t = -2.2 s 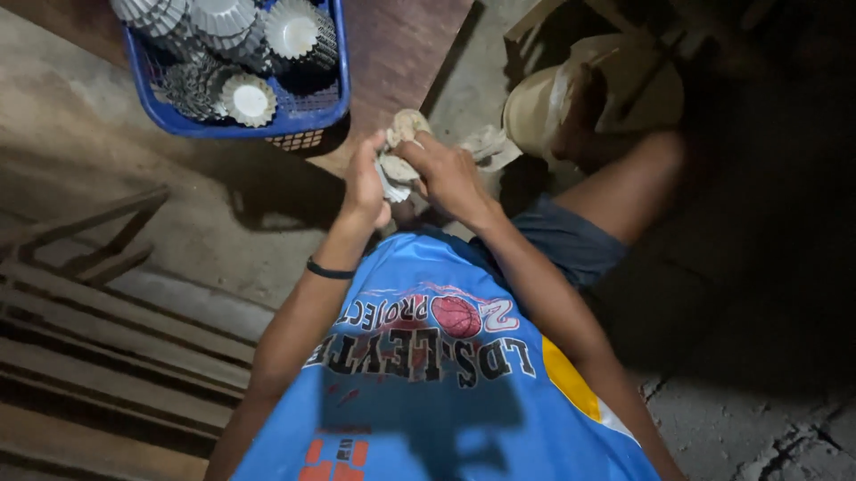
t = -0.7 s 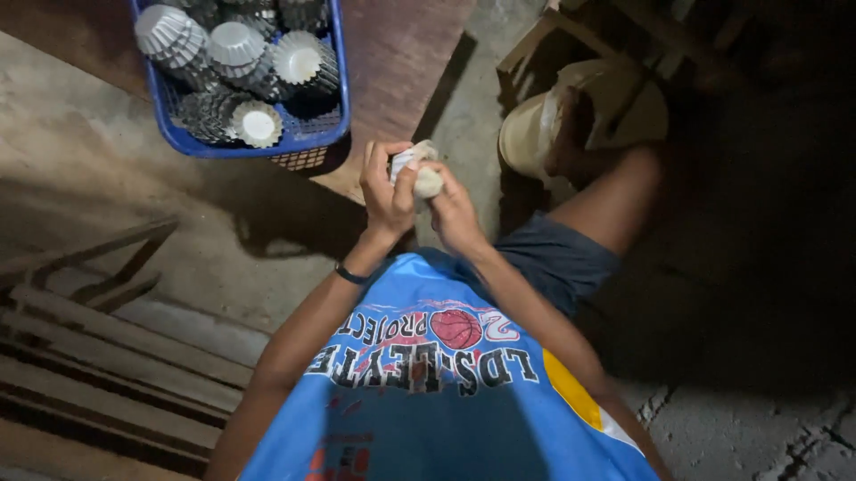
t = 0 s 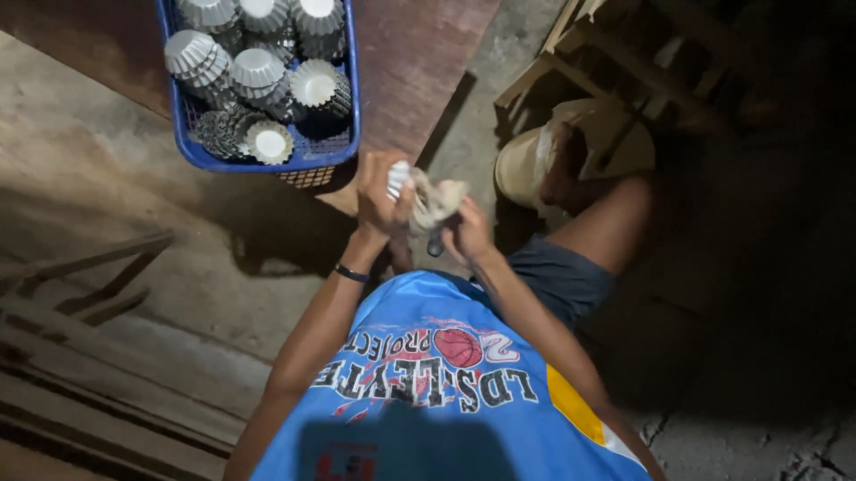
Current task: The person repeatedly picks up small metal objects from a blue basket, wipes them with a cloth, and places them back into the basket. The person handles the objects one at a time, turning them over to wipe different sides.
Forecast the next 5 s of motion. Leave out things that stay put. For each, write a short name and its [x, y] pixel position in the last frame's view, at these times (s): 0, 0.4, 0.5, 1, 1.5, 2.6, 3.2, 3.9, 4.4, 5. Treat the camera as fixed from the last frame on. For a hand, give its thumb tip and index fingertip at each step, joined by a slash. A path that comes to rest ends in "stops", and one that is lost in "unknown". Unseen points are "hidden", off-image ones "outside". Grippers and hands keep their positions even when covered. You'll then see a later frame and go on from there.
beige wiping cloth: [436, 203] [434, 194] [444, 207] [471, 221] [478, 218] [445, 211] [409, 187] [386, 214] [397, 188] [393, 189]
fluted metal tart mold: [399, 179] [383, 167] [313, 127] [261, 86] [204, 42] hidden hidden hidden hidden hidden
fluted metal tart mold: [269, 142] [269, 142] [269, 142] [269, 142] [269, 142] [298, 165] [371, 200] [360, 194] [360, 180] [336, 190]
left hand: [412, 183]/[403, 158] [401, 171]/[382, 147] [330, 117]/[303, 105] unknown
right hand: [447, 198]/[438, 181] [465, 191]/[461, 191] [473, 195]/[465, 195] [486, 208]/[475, 204] [499, 209]/[489, 201] [452, 205]/[445, 200] [393, 195]/[392, 202] [393, 244]/[385, 223] [407, 216]/[386, 189] [403, 205]/[404, 211]

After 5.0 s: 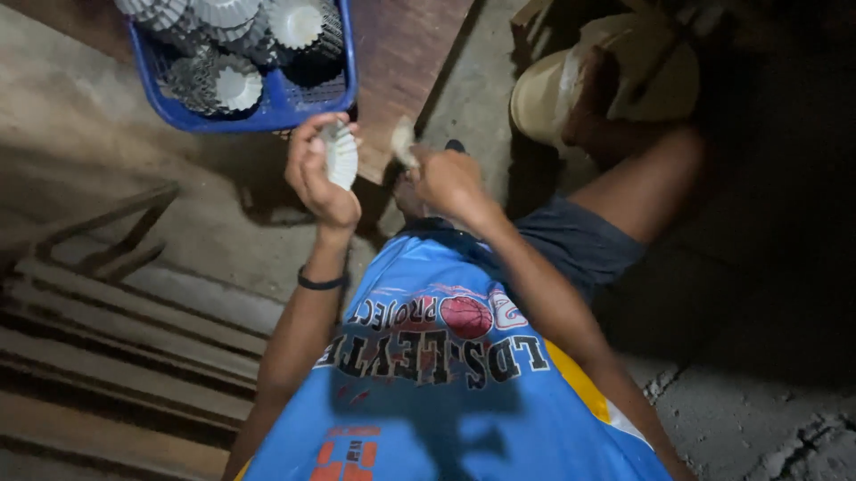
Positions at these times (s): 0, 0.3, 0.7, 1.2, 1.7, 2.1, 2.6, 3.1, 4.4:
beige wiping cloth: [404, 143] [418, 146] [423, 151] [451, 174] [439, 170] [419, 174] [406, 150] [438, 155] [401, 174]
fluted metal tart mold: [338, 155] [344, 155] [366, 149] [370, 172] [361, 167] [370, 173] [346, 168] [386, 163] [380, 182]
left hand: [320, 140]/[334, 115] [315, 136]/[335, 111] [340, 132]/[354, 108] [356, 157]/[370, 135] [342, 154]/[359, 129] [352, 168]/[367, 145] [324, 140]/[345, 116] [374, 151]/[386, 140] [362, 149]/[381, 147]
right hand: [415, 162]/[416, 167] [434, 133]/[416, 135] [392, 189]/[371, 149] [413, 186]/[400, 160] [394, 199]/[363, 162] [397, 202]/[364, 173] [424, 183]/[398, 138] [424, 188]/[396, 164] [402, 205]/[388, 176]

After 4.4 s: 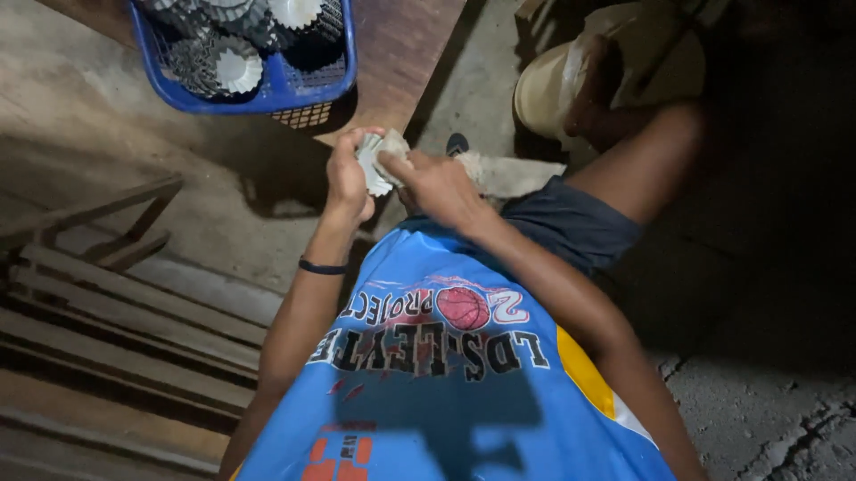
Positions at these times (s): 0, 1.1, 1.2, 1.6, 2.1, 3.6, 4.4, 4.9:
beige wiping cloth: [396, 155] [463, 131] [446, 132] [405, 165] [461, 138] [436, 154] [442, 140] [428, 154]
fluted metal tart mold: [376, 164] [387, 177] [381, 173] [395, 171] [399, 169] [399, 123] [403, 139] [422, 114]
left hand: [358, 131]/[377, 130] [373, 146]/[395, 159] [369, 141]/[394, 153] [379, 135]/[393, 142] [390, 137]/[409, 153] [374, 99]/[387, 82] [374, 116]/[394, 98] [401, 115]/[418, 87]
right hand: [398, 186]/[383, 156] [446, 160]/[443, 155] [448, 145]/[435, 133] [402, 183]/[384, 167] [465, 138]/[468, 124] [430, 124]/[422, 106] [444, 116]/[438, 102] [427, 129]/[418, 108]

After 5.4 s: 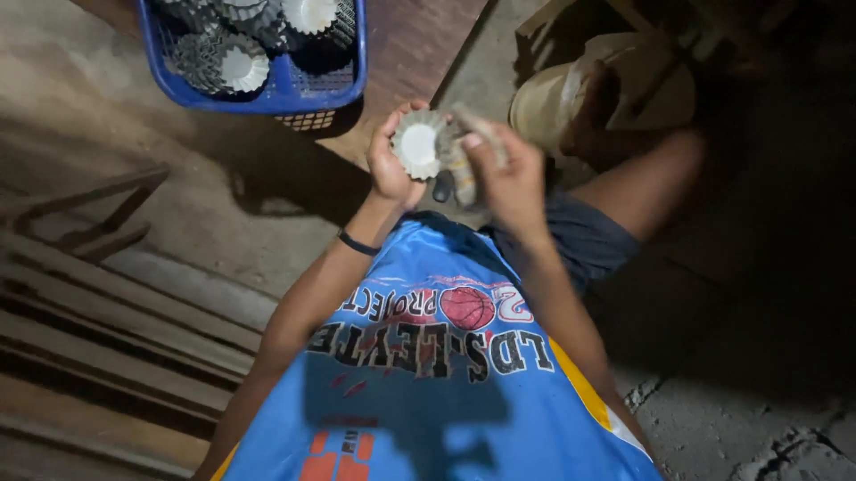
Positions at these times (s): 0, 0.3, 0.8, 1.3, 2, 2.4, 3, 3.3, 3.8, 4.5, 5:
beige wiping cloth: [463, 154] [495, 154] [487, 144] [502, 137] [453, 142] [455, 182] [480, 188] [466, 181] [454, 191] [404, 147] [418, 192]
fluted metal tart mold: [419, 144] [431, 142] [427, 153] [412, 127] [406, 120] [351, 76] [279, 18] outside outside hidden hidden
fluted metal tart mold: [243, 65] [243, 65] [243, 65] [243, 65] [243, 65] [243, 65] [243, 65] [243, 65] [227, 67] [371, 158] [400, 160]
left hand: [397, 118]/[420, 110] [414, 135]/[434, 115] [412, 136]/[435, 120] [408, 113]/[419, 92] [402, 116]/[407, 98] unknown
right hand: [465, 137]/[467, 124] [438, 170]/[420, 148] [492, 143]/[482, 127] [426, 170]/[417, 131] [409, 166]/[401, 138] [473, 187]/[455, 174] [503, 197]/[483, 181] [489, 195]/[467, 179] [478, 196]/[457, 181] [395, 152]/[395, 122] [425, 141]/[415, 144]

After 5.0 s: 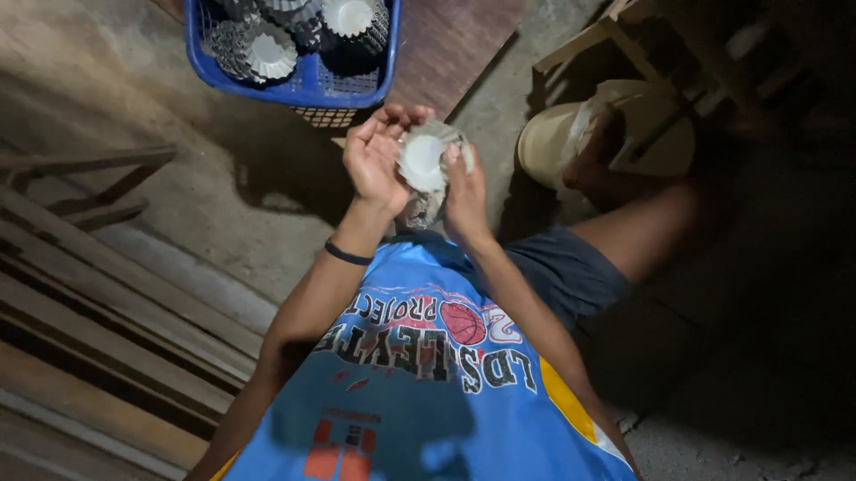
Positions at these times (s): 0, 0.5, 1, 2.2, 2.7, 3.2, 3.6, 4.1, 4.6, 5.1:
beige wiping cloth: [435, 194] [451, 161] [440, 152] [424, 167] [418, 192] [442, 170] [413, 176] [446, 153] [453, 166] [465, 160]
fluted metal tart mold: [424, 159] [406, 132] [439, 125] [430, 143] [422, 168] [419, 163] [437, 152] [437, 139] [437, 136] [426, 134]
left hand: [370, 122]/[400, 108] [368, 108]/[420, 91] [416, 118]/[447, 107] [404, 135]/[447, 120] [396, 149]/[433, 136] [390, 140]/[435, 129] [409, 136]/[444, 131] [404, 121]/[453, 122] [420, 132]/[450, 121] [389, 95]/[441, 100]
right hand: [449, 145]/[438, 147] [477, 138]/[464, 161] [428, 157]/[418, 153] [424, 176]/[406, 161] [416, 196]/[392, 191] [434, 173]/[431, 156] [415, 175]/[400, 161] [433, 148]/[430, 154] [436, 153]/[446, 161] [476, 156]/[472, 142]

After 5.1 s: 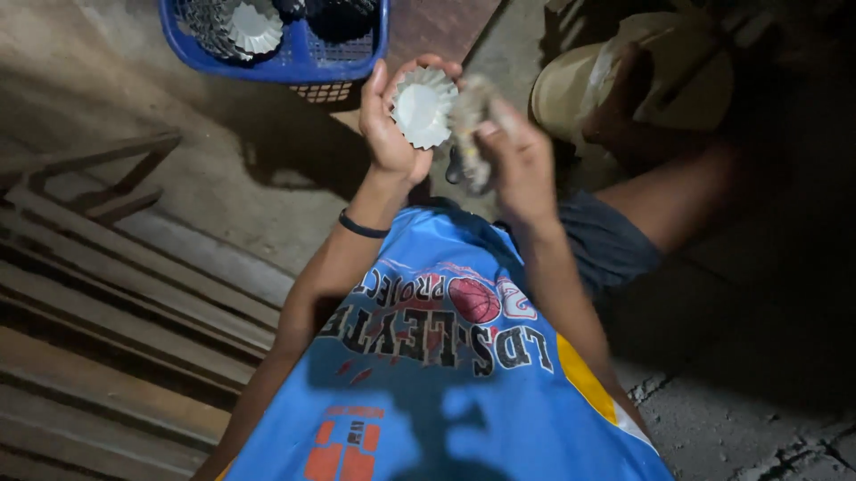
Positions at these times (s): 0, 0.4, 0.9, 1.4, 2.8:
beige wiping cloth: [469, 131] [458, 132] [472, 122] [482, 116] [444, 109]
fluted metal tart mold: [424, 108] [422, 98] [435, 81] [400, 102] [412, 111]
left hand: [380, 65]/[438, 65] [398, 69]/[437, 65] [415, 55]/[454, 65] [373, 57]/[415, 62] [384, 62]/[430, 86]
right hand: [482, 126]/[477, 110] [435, 164]/[418, 132] [451, 149]/[429, 121] [472, 139]/[454, 106] [436, 136]/[441, 122]

